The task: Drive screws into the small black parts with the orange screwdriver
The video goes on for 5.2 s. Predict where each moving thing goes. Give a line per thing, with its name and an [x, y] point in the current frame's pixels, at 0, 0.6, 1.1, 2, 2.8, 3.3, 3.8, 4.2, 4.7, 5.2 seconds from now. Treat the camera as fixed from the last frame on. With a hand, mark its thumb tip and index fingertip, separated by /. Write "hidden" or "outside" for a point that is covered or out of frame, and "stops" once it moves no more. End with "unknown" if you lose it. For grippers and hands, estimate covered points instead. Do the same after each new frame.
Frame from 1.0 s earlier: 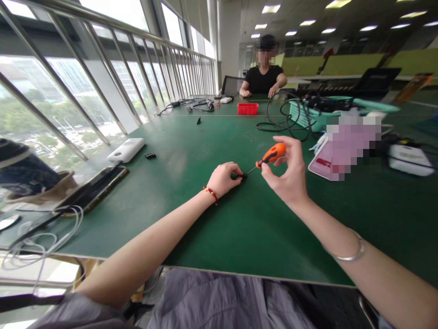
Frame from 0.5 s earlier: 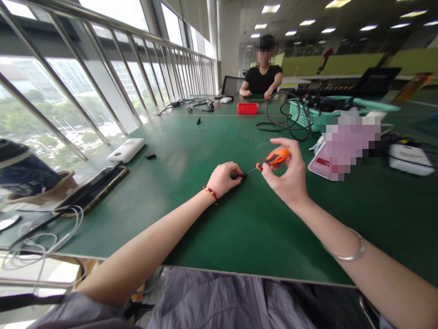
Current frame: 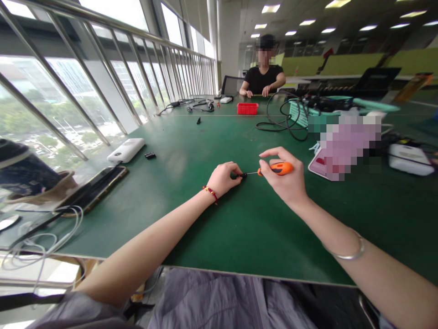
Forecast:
orange screwdriver: [273, 169] [274, 168] [276, 167] [274, 161] [252, 174] [253, 174] [263, 165] [262, 168] [259, 170] [259, 170]
small black part: [240, 175] [240, 176] [240, 176] [238, 174] [242, 175] [242, 175] [243, 179] [217, 176] [172, 174] [173, 172]
left hand: [240, 179]/[241, 179] [240, 179]/[241, 178] [240, 179]/[241, 178] [238, 177]/[238, 176] [241, 179]/[242, 178] [241, 179]/[242, 177] [242, 182]/[241, 182] [217, 178]/[216, 179] [169, 172]/[168, 173] [172, 173]/[168, 173]
right hand: [261, 164]/[262, 162] [261, 161]/[265, 159] [264, 159]/[271, 151] [262, 159]/[260, 159] [248, 179]/[245, 175] [249, 177]/[246, 175] [256, 168]/[255, 167] [256, 170]/[254, 170] [254, 173]/[252, 173] [254, 173]/[251, 174]

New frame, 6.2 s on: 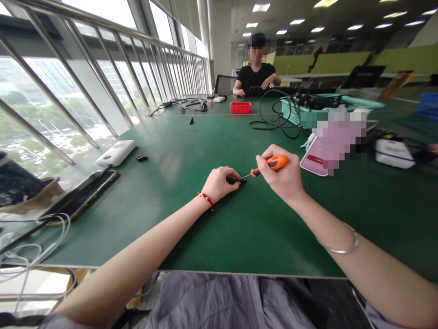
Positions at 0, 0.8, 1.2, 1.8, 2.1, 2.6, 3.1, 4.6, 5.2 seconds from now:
orange screwdriver: [267, 167] [263, 160] [263, 173] [262, 176] [265, 161] [265, 160] [265, 159] [264, 159] [211, 230]
right hand: [258, 158]/[267, 169] [251, 162]/[261, 146] [247, 168]/[254, 149] [241, 174]/[245, 166] [254, 164]/[261, 163] [254, 163]/[263, 163] [253, 165]/[258, 148] [255, 165]/[260, 145] [233, 210]/[229, 208]

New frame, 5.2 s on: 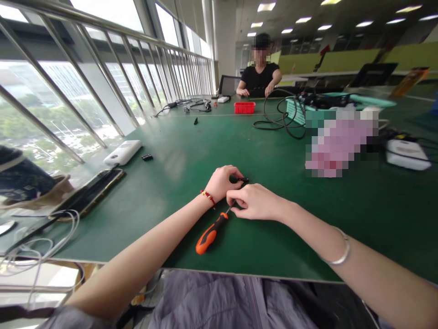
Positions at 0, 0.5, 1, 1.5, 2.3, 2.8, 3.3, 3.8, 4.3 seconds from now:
orange screwdriver: [214, 229] [214, 234] [277, 154] [263, 161] [263, 163] [262, 165] stops
right hand: [236, 210]/[232, 208] [229, 226]/[219, 228] [265, 158]/[271, 158] [253, 167]/[260, 167] [252, 168]/[258, 169] [252, 170]/[257, 170] [250, 172]/[255, 159] [250, 172]/[258, 150] [249, 172]/[259, 148]

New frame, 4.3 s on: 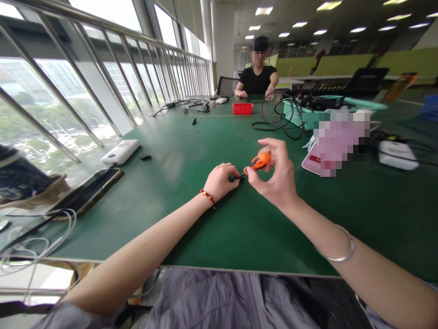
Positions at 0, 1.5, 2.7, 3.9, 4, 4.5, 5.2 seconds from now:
orange screwdriver: [257, 164] [261, 173] [269, 168] [265, 168] [262, 165] [258, 173] [255, 171]
small black part: [239, 177] [237, 177] [238, 177] [237, 177] [237, 176] [226, 172] [226, 171]
left hand: [237, 181]/[238, 180] [235, 180]/[237, 179] [235, 180]/[238, 180] [235, 180]/[237, 179] [235, 179]/[236, 179] [226, 174]/[226, 172] [225, 175]/[225, 174]
right hand: [248, 170]/[258, 147] [245, 170]/[253, 154] [263, 160]/[267, 170] [253, 161]/[256, 163] [253, 163]/[255, 154] [247, 168]/[248, 174] [246, 170]/[247, 173]

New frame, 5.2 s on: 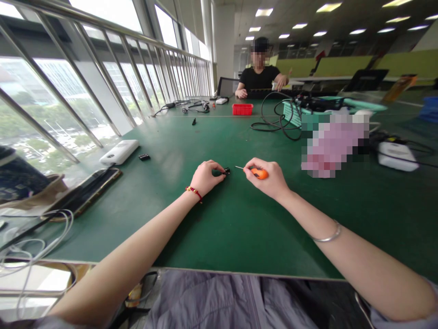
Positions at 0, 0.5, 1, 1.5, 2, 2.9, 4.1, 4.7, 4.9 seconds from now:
orange screwdriver: [255, 172] [248, 172] [247, 174] [249, 171] [261, 164] [259, 166] [257, 167] [280, 147] [291, 152]
small black part: [225, 172] [232, 175] [234, 174] [228, 172] [243, 185] [176, 175] [178, 175] [243, 180] [245, 180]
left hand: [224, 175]/[224, 174] [233, 178]/[232, 175] [232, 178]/[232, 177] [228, 175]/[229, 176] [241, 189]/[242, 189] [174, 173]/[170, 174] [178, 175]/[173, 175] [242, 184]/[244, 181] [244, 184]/[248, 181]
right hand: [246, 171]/[246, 173] [241, 177]/[238, 172] [241, 177]/[239, 175] [243, 176]/[240, 174] [255, 165]/[253, 165] [253, 168]/[251, 168] [251, 170]/[248, 170] [272, 147]/[271, 142] [283, 138]/[288, 153]

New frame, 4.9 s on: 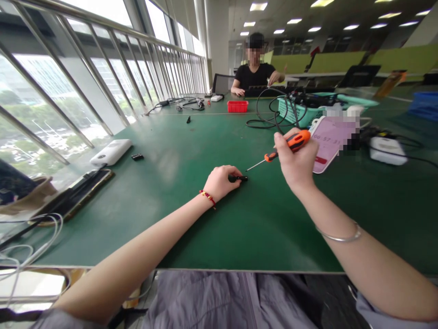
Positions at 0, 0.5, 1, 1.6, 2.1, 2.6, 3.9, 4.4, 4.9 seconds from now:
orange screwdriver: [284, 149] [265, 160] [262, 164] [258, 167] [257, 167] [258, 168] [266, 162] [264, 162] [262, 152]
left hand: [239, 183]/[243, 179] [237, 182]/[240, 179] [237, 183]/[239, 179] [232, 182]/[235, 180] stops
right hand: [275, 136]/[281, 150] [254, 153]/[261, 163] [250, 158]/[255, 163] [245, 164]/[248, 160] [245, 164]/[249, 152] [243, 164]/[247, 155] [257, 155]/[260, 167] [256, 157]/[259, 167] [254, 151]/[263, 136]

